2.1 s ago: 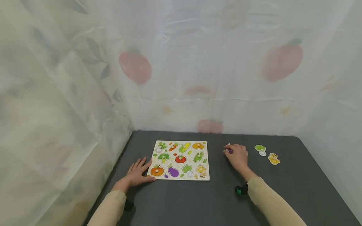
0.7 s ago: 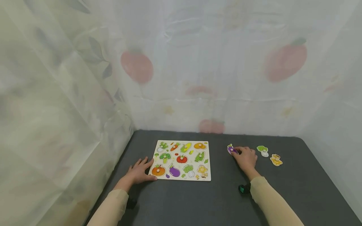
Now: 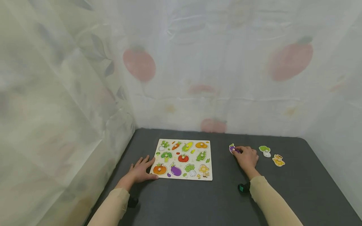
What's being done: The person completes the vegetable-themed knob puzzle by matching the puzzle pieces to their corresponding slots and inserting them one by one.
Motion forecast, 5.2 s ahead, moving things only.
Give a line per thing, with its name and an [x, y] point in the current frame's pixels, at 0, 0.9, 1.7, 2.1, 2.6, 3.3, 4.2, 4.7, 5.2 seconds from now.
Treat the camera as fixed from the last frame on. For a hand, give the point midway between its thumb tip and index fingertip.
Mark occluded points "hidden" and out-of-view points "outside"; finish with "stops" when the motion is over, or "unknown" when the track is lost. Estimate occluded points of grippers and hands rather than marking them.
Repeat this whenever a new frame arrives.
purple eggplant puzzle piece: [234, 149] [234, 149] [230, 147] [220, 147] [206, 153] [187, 161] [177, 169] stops
right hand: [231, 150] [232, 150] [228, 148] [218, 148] [203, 154] [183, 162] [172, 170] stops

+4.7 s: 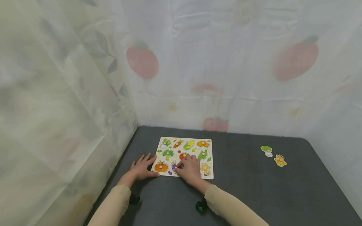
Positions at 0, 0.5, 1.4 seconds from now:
right hand: [172, 169] [172, 169] [182, 160]

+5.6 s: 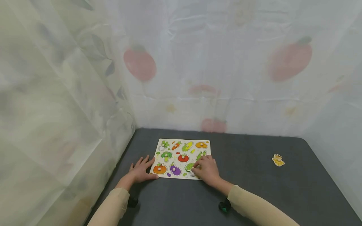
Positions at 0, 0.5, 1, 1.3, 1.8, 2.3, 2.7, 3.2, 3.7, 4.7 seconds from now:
yellow mushroom puzzle piece: [278, 160] [278, 160] [278, 160] [278, 160] [278, 160] [278, 160] [277, 160] [278, 160] [274, 160] [270, 161]
right hand: [189, 170] [187, 171] [187, 171] [187, 171] [201, 162] [249, 153] [277, 159] [279, 161] [273, 161] [269, 162]

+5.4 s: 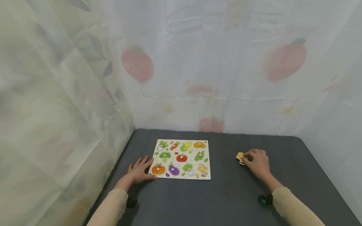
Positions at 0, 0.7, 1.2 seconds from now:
yellow mushroom puzzle piece: [242, 158] [209, 166] [203, 169]
right hand: [240, 159] [207, 166] [199, 171]

